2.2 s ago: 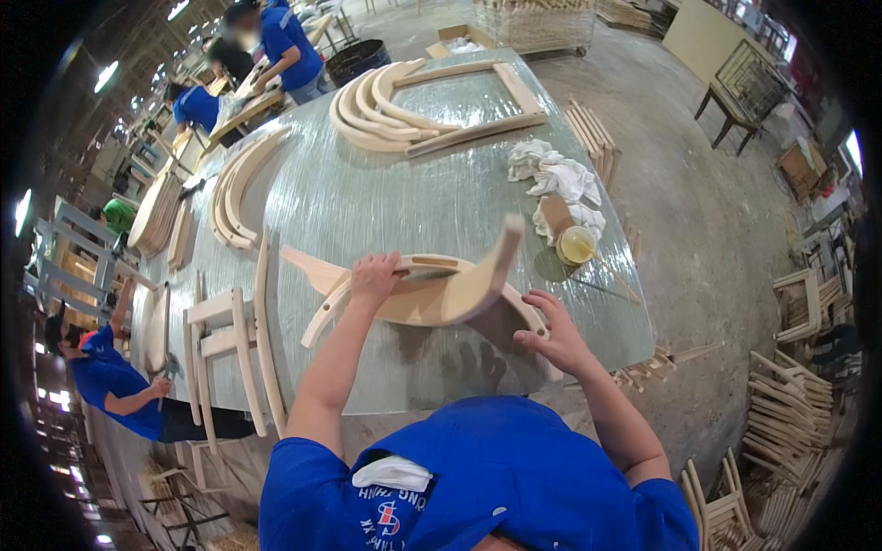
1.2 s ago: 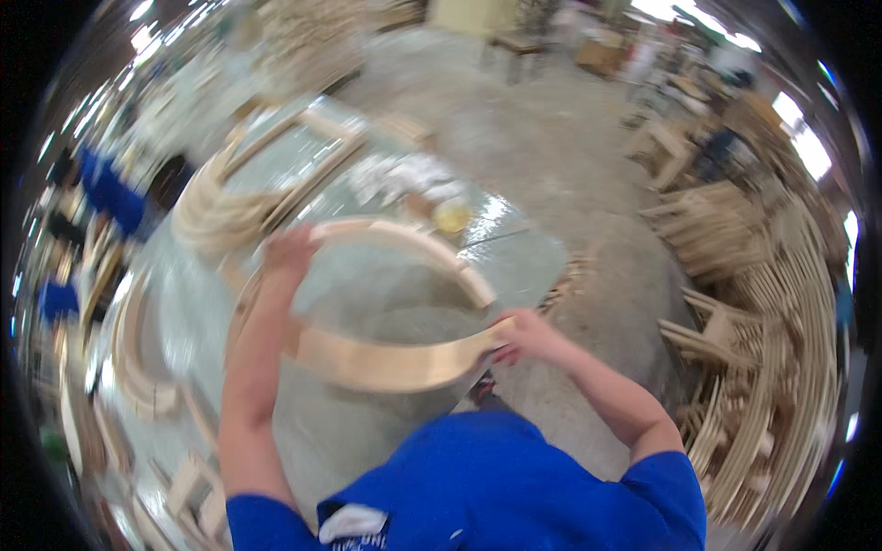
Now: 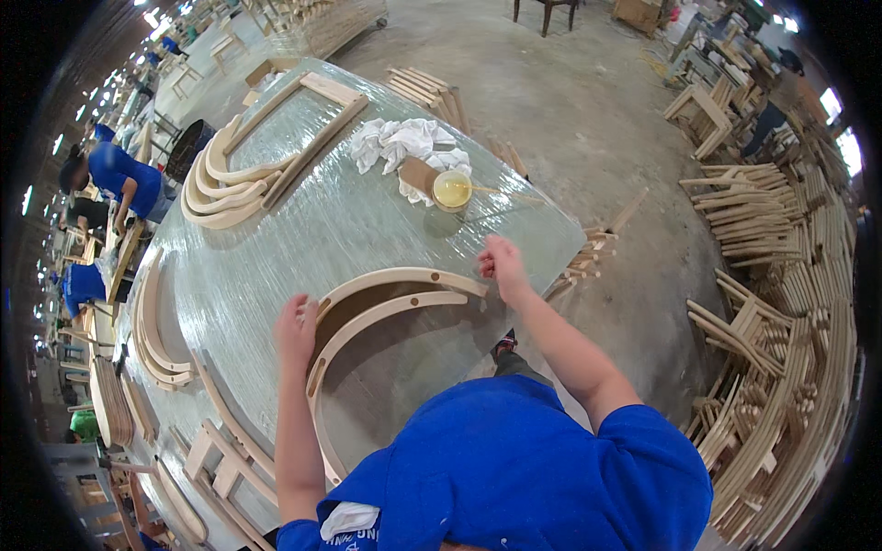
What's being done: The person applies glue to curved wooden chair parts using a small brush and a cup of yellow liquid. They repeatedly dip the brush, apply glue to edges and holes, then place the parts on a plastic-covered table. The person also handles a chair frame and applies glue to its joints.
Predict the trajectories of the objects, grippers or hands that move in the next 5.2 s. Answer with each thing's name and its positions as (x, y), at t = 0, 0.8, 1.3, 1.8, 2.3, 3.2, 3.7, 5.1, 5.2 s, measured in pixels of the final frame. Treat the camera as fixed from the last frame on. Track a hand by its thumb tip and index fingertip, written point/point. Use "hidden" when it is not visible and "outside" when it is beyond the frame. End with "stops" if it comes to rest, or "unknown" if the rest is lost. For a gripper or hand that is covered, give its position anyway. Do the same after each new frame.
glue cup with brown flap: (451, 190) (465, 190) (384, 266) (289, 434) (353, 508) (362, 515) (358, 512) (325, 517) (326, 518)
thin wooden glue brush: (504, 194) (511, 159) (440, 211) (305, 376) (265, 412) (265, 419) (268, 421) (306, 469) (306, 468)
left hand: (315, 307)/(303, 297) (439, 182)/(438, 187) (356, 266)/(368, 261) (281, 435)/(288, 420) (352, 511)/(353, 496) (362, 521)/(359, 506) (359, 518)/(357, 504) (334, 524)/(330, 511) (334, 525)/(330, 512)
right hand: (487, 238)/(482, 242) (499, 158)/(505, 165) (442, 195)/(443, 201) (304, 362)/(313, 368) (268, 417)/(268, 408) (267, 424)/(268, 415) (272, 428)/(273, 419) (295, 458)/(298, 458) (297, 457)/(300, 457)

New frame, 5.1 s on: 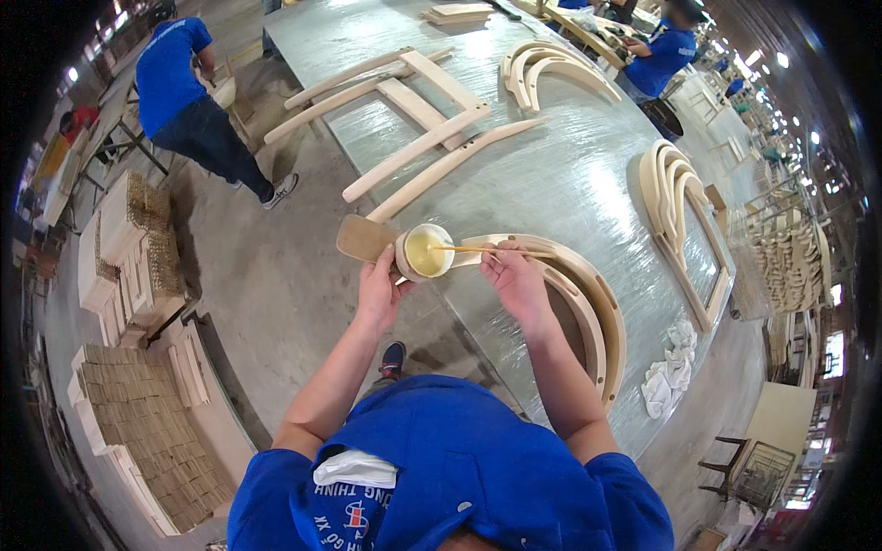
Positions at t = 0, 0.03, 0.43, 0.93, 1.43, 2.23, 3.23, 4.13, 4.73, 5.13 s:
glue cup with brown flap: (425, 252) (423, 252) (425, 251) (419, 249) (385, 257) (359, 279) (485, 277) (566, 364) (526, 370) (529, 373)
thin wooden glue brush: (489, 249) (488, 249) (500, 245) (482, 255) (505, 228) (460, 242) (556, 294) (654, 398) (639, 388) (640, 386)
left hand: (391, 248)/(400, 243) (390, 248)/(399, 242) (390, 244)/(399, 238) (384, 246)/(395, 240) (353, 260)/(361, 255) (327, 284)/(335, 279) (452, 259)/(464, 257) (548, 355)/(554, 354) (506, 365)/(511, 361) (509, 368)/(515, 364)
right hand: (505, 242)/(502, 245) (503, 244)/(500, 246) (493, 241)/(495, 244) (494, 249)/(492, 250) (492, 225)/(497, 232) (446, 244)/(458, 245) (563, 288)/(562, 293) (650, 396)/(652, 402) (629, 390)/(634, 391) (632, 389)/(637, 392)

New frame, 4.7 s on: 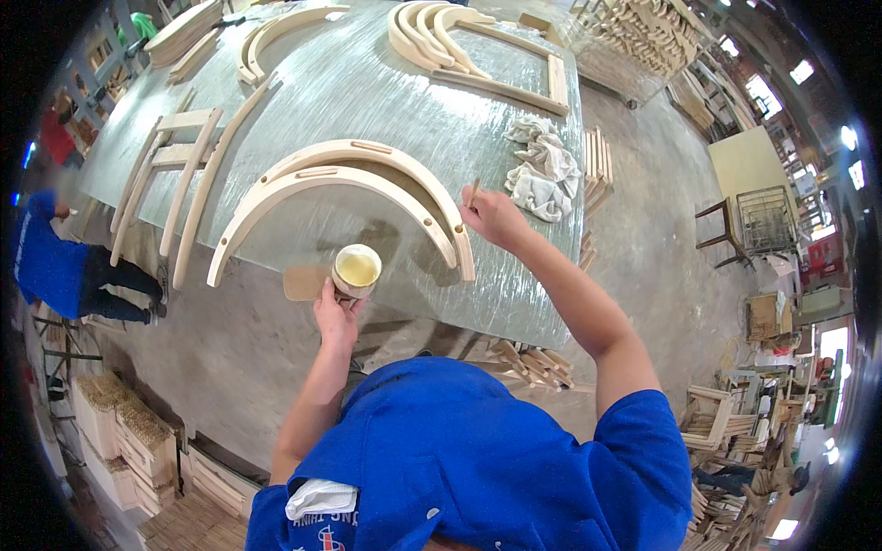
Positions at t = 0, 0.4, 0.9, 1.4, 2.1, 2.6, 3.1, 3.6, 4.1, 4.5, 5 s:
glue cup with brown flap: (356, 270) (359, 270) (377, 259) (384, 232) (381, 230) (354, 258) (354, 258) (385, 203) (436, 162) (379, 156) (314, 143)
thin wooden glue brush: (471, 200) (466, 196) (476, 191) (462, 200) (467, 184) (426, 192) (428, 192) (502, 186) (498, 175) (436, 171) (424, 163)
left hand: (327, 279)/(338, 273) (330, 279)/(342, 273) (345, 265)/(354, 260) (351, 239)/(356, 230) (350, 240)/(359, 236) (325, 269)/(336, 261) (325, 270)/(333, 262) (353, 205)/(365, 206) (404, 144)/(415, 141) (350, 152)/(357, 148) (287, 143)/(292, 143)
right hand: (462, 209)/(471, 207) (460, 206)/(471, 205) (460, 202)/(470, 201) (462, 195)/(464, 196) (460, 182)/(468, 185) (421, 202)/(431, 199) (421, 203)/(429, 199) (516, 183)/(513, 189) (495, 167)/(497, 176) (448, 170)/(450, 171) (429, 156)/(428, 166)

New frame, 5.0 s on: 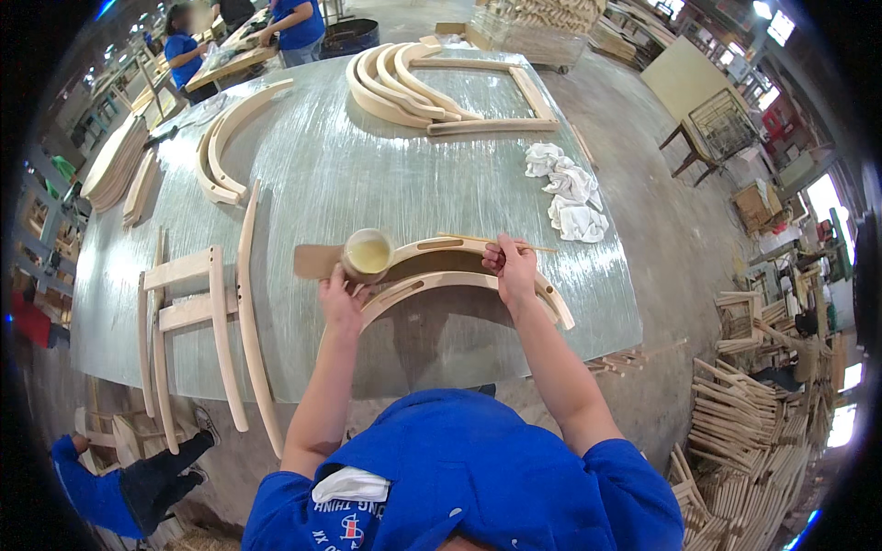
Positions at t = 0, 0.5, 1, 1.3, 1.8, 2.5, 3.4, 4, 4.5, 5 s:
glue cup with brown flap: (367, 255) (346, 260) (351, 258) (359, 253) (380, 250) (408, 247) (341, 249) (357, 247) (359, 250) (368, 261)
thin wooden glue brush: (499, 242) (495, 242) (480, 245) (484, 245) (497, 238) (471, 256) (493, 253) (455, 259) (436, 263) (465, 254)
left hand: (338, 266)/(339, 262) (321, 271)/(324, 269) (323, 269)/(326, 263) (329, 258)/(331, 252) (347, 251)/(351, 244) (373, 250)/(378, 243) (312, 257)/(311, 252) (324, 252)/(324, 244) (325, 256)/(325, 245) (331, 268)/(334, 256)
right hand: (502, 234)/(503, 243) (491, 235)/(494, 242) (473, 243)/(476, 247) (473, 246)/(476, 245) (487, 237)/(490, 240) (482, 253)/(482, 254) (482, 248)/(486, 251) (455, 257)/(456, 253) (437, 261)/(435, 255) (456, 252)/(460, 254)

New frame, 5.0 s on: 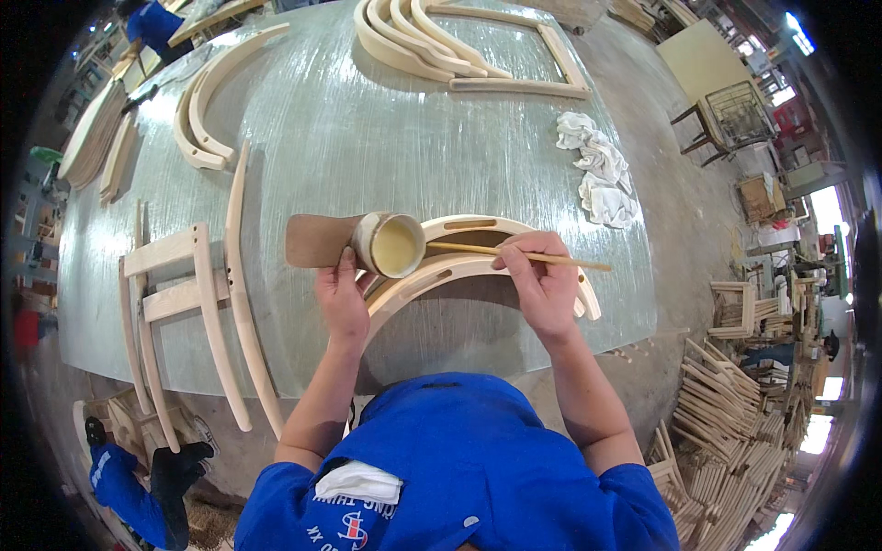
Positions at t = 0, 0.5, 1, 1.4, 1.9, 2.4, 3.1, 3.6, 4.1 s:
glue cup with brown flap: (390, 245) (393, 279) (401, 279) (399, 285) (408, 287) (375, 294) (321, 310) (315, 300) (323, 264)
thin wooden glue brush: (518, 255) (490, 270) (480, 275) (475, 281) (474, 280) (502, 277) (470, 289) (452, 307) (480, 295)
left hand: (346, 254)/(348, 238) (354, 290)/(355, 276) (361, 293)/(361, 279) (360, 298)/(361, 284) (367, 299)/(369, 286) (337, 309)/(337, 296) (293, 333)/(292, 322) (285, 322)/(285, 312) (289, 283)/(285, 271)
right hand: (508, 252)/(512, 254) (500, 261)/(499, 264) (487, 269)/(490, 272) (477, 281)/(478, 278) (488, 269)/(483, 279) (502, 268)/(503, 275) (459, 287)/(461, 290) (444, 303)/(451, 306) (461, 291)/(464, 291)

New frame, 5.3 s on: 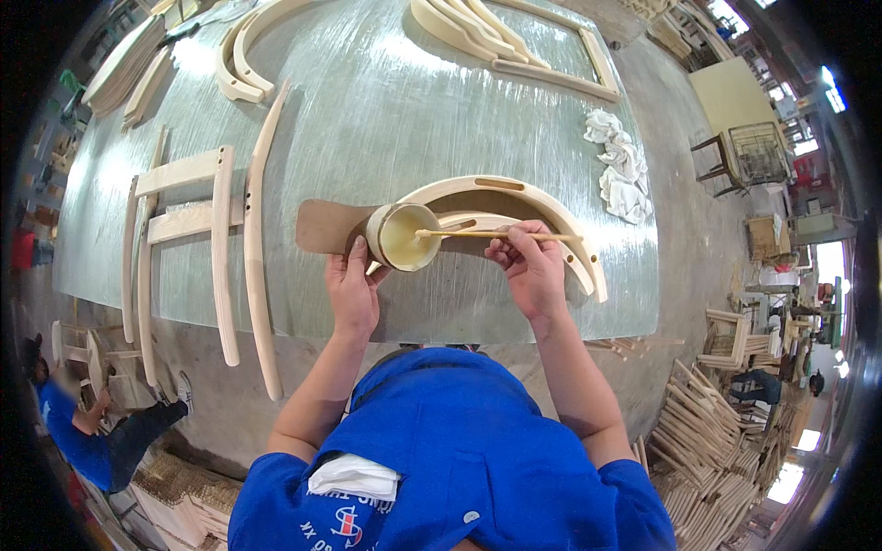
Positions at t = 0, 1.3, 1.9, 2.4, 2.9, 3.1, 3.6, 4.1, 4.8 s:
glue cup with brown flap: (404, 237) (317, 241) (330, 213) (344, 186) (354, 177) (357, 177) (346, 223) (555, 177) (636, 218)
thin wooden glue brush: (499, 234) (514, 230) (493, 251) (513, 240) (480, 263) (512, 247) (484, 231) (665, 241) (649, 270)
left hand: (360, 240)/(360, 225) (283, 257)/(282, 246) (293, 232)/(290, 220) (305, 203)/(303, 192) (315, 193)/(312, 181) (313, 192)/(308, 180) (302, 243)/(295, 227) (510, 168)/(510, 161) (553, 163)/(541, 152)
right hand: (516, 227)/(516, 231) (515, 222)/(517, 229) (479, 246)/(484, 244) (493, 242)/(495, 238) (474, 264)/(472, 252) (494, 248)/(499, 245) (473, 235)/(478, 230) (667, 254)/(664, 245) (633, 265)/(624, 253)

